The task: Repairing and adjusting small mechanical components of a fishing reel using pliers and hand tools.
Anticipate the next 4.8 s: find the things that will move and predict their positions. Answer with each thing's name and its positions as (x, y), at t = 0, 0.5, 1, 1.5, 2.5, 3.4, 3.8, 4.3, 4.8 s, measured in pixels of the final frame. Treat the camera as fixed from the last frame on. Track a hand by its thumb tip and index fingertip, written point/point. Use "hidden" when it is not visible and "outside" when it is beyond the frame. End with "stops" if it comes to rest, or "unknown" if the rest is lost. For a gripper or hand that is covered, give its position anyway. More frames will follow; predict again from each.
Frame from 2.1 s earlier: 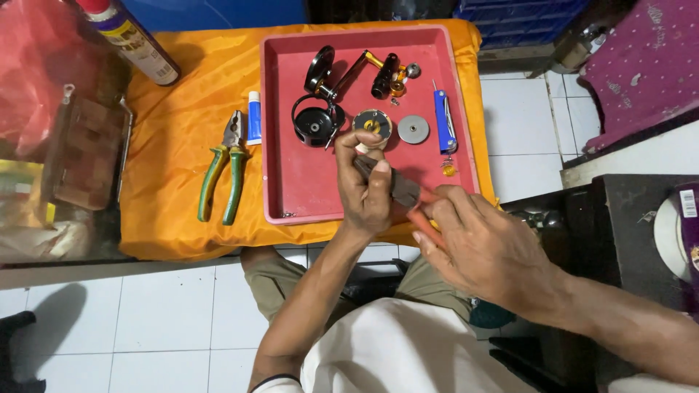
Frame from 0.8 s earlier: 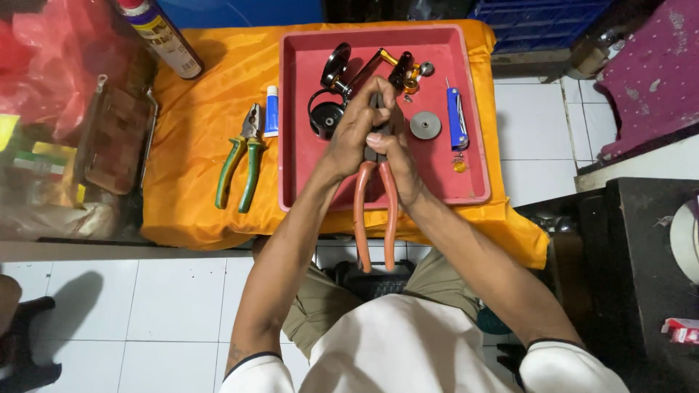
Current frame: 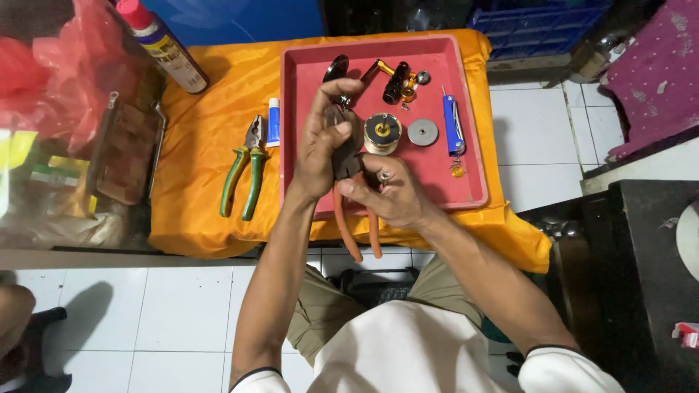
orange-handled pliers: (349, 180) (368, 163) (364, 156) (325, 153) (321, 162) (337, 173) (337, 176) (330, 151) (328, 143)
red-handled screwdriver: (384, 179) (405, 177) (400, 173) (385, 178) (368, 168) (382, 181) (380, 177) (376, 171) (373, 176)
small metal bearing: (384, 175) (409, 174) (403, 168) (389, 165) (364, 162) (371, 167) hidden hidden hidden
left hand: (349, 127)/(355, 80) (365, 212)/(339, 183) (343, 183)/(339, 183) (292, 182)/(306, 157) (293, 188)/(310, 165) (293, 185)/(313, 162) (296, 183)/(297, 180) (306, 168)/(296, 159) (302, 155)/(290, 150)
right hand: (347, 185)/(346, 181) (356, 167)/(358, 174) (354, 167)/(362, 176) (385, 151)/(372, 144) (368, 169)/(361, 167) (374, 178)/(376, 172) (374, 179)/(370, 174) (388, 186)/(405, 161) (253, 225)/(266, 214)

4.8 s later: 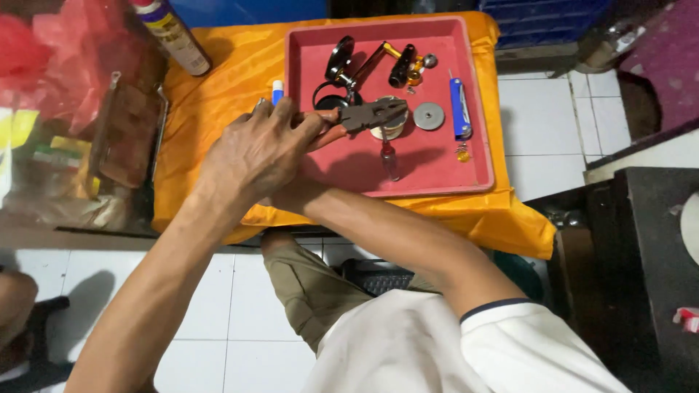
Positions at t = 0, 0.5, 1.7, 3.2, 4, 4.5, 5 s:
orange-handled pliers: (343, 121) (352, 113) (389, 144) (383, 152) (391, 154) (389, 151) (358, 145)
green and yellow pliers: (258, 107) (223, 139) (488, 109) (504, 120) (479, 152) (482, 146) (455, 169)
red-handled screwdriver: (388, 155) (392, 155) (406, 168) (403, 171) (409, 172) (409, 172) (391, 168)
left hand: (317, 132)/(303, 128) (309, 123)/(315, 119) (352, 159)/(351, 153) (377, 175)/(347, 162) (369, 176)/(353, 166) (371, 176)/(352, 162) (328, 164)/(323, 157)
right hand: (264, 206)/(278, 196) (284, 213)/(288, 202) (516, 167)/(512, 114) (519, 187)/(530, 129) (500, 202)/(491, 161) (501, 196)/(501, 155) (475, 201)/(465, 177)

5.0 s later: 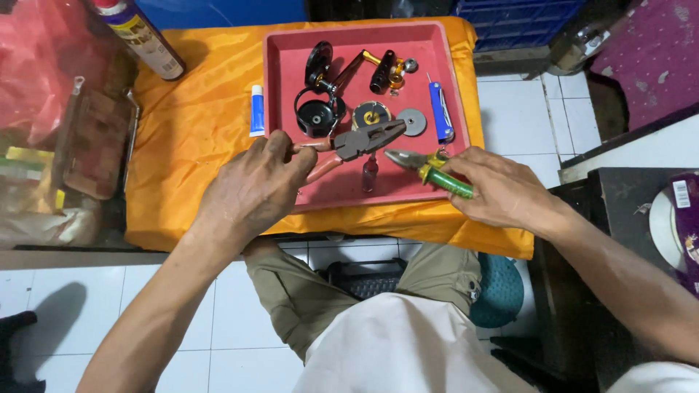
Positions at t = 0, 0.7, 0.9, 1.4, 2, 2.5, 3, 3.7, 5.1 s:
orange-handled pliers: (336, 147) (306, 131) (308, 138) (313, 143) (318, 140) (313, 138) (311, 137) (322, 139) (317, 159)
green and yellow pliers: (434, 170) (387, 175) (387, 174) (389, 170) (384, 173) (384, 173) (384, 173) (392, 172) (400, 114)
red-handled screwdriver: (370, 170) (341, 163) (340, 165) (340, 168) (342, 163) (338, 161) (338, 163) (348, 166) (346, 173)
left hand: (305, 167)/(300, 160) (272, 158)/(271, 152) (276, 162)/(272, 156) (283, 170)/(276, 162) (285, 162)/(287, 161) (277, 162)/(280, 156) (276, 164)/(277, 157) (290, 160)/(286, 158) (281, 173)/(281, 172)
right hand: (454, 201)/(445, 177) (396, 194)/(400, 180) (395, 195)/(399, 180) (394, 189)/(400, 173) (290, 198)/(295, 198) (280, 192)/(296, 186) (262, 198)/(277, 183) (395, 189)/(400, 172) (385, 139)/(391, 120)

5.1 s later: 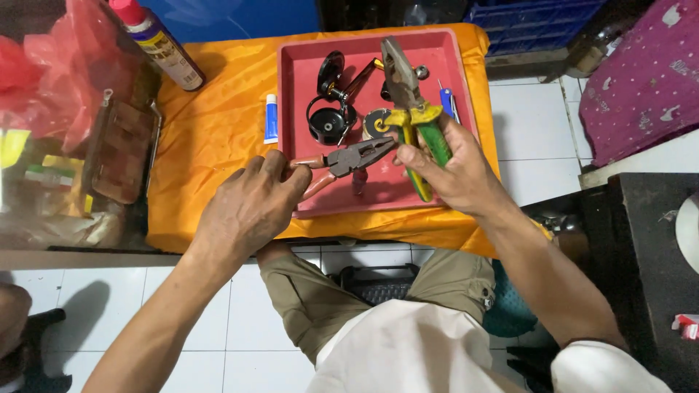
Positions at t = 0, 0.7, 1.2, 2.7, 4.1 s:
orange-handled pliers: (331, 166) (330, 172) (332, 172) (291, 144) (302, 138)
green and yellow pliers: (413, 122) (376, 130) (377, 133) (359, 131) (381, 180)
red-handled screwdriver: (359, 180) (358, 185) (364, 185) (342, 176) (335, 168)
left hand: (296, 180)/(296, 179) (292, 184)/(292, 184) (291, 183)/(291, 181) (326, 183)/(323, 162) (342, 171)/(335, 163)
right hand: (398, 147)/(404, 128) (375, 149)/(380, 156) (375, 150)/(376, 156) (364, 167)/(370, 155) (385, 198)/(393, 183)

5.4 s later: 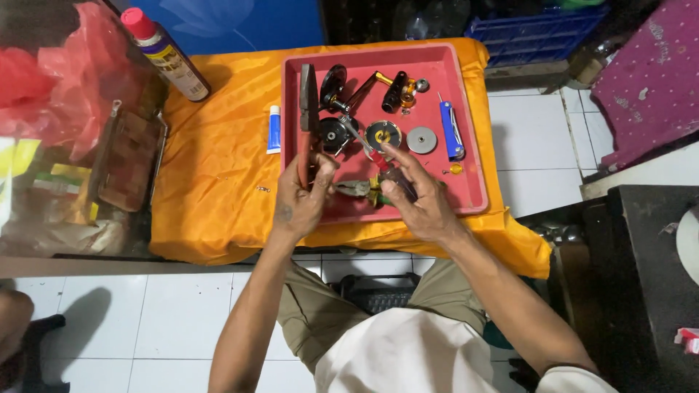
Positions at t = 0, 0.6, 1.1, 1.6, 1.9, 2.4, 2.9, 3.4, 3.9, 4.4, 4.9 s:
orange-handled pliers: (308, 131) (339, 177) (375, 184) (388, 182) (387, 187) (354, 168) stops
red-handled screwdriver: (379, 160) (414, 161) (433, 166) (410, 168) (400, 171) (391, 179) (390, 181) (395, 176) (400, 184) (404, 192) (409, 193)
small metal bearing: (346, 120) (401, 110) (430, 114) (397, 137) (379, 150) (371, 160) (372, 163) (372, 160) (372, 171) (370, 180) (381, 178)
left hand: (330, 164)/(332, 167) (330, 208)/(312, 200) (352, 209)/(339, 196) (381, 212)/(371, 193) (382, 216)/(374, 189) (376, 161)/(382, 146) (372, 161)/(379, 152) (366, 158)/(375, 143) (372, 172)/(393, 167) (368, 180)/(385, 192) (382, 180)/(399, 189)
right hand: (388, 184)/(382, 149) (426, 173)/(414, 145) (439, 160)/(427, 151) (416, 170)/(408, 163) (407, 178)/(400, 172) (395, 184)/(388, 178) (396, 187)/(390, 181) (390, 181)/(389, 171) (390, 186)/(397, 172) (392, 189)/(400, 182) (393, 188)/(403, 187)

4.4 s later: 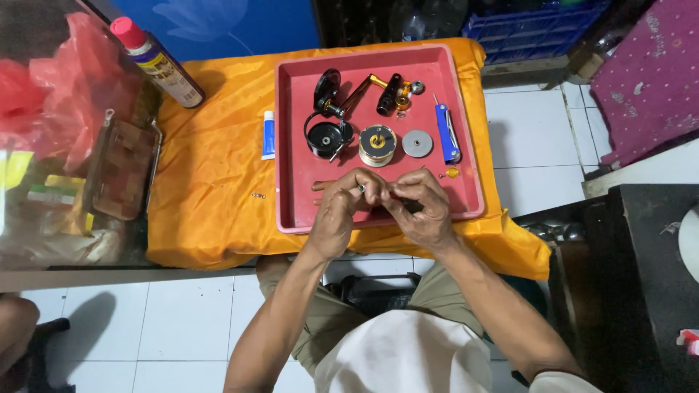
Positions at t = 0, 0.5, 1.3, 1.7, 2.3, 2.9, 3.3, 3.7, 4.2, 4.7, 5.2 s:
small metal bearing: (363, 188) (374, 185) (378, 198) (382, 189) (381, 181) (384, 183) (381, 184) (381, 186) (381, 179) (347, 163) (355, 165)
left hand: (359, 189)/(378, 200) (373, 189)/(391, 197) (373, 196)/(399, 192) (382, 192)/(389, 178) (390, 187)/(385, 173) (392, 191)/(384, 176) (380, 185)/(382, 177) (378, 186)/(383, 179) (371, 181)/(379, 172) (347, 164)/(354, 155) (353, 163)/(364, 162)
right hand: (385, 196)/(393, 188) (386, 194)/(397, 194) (395, 199)/(380, 186) (400, 197)/(385, 187) (399, 200)/(385, 192) (393, 191)/(385, 184) (393, 191)/(386, 182) (395, 197)/(386, 185) (396, 192)/(385, 190) (405, 190)/(397, 182) (407, 194)/(401, 186)

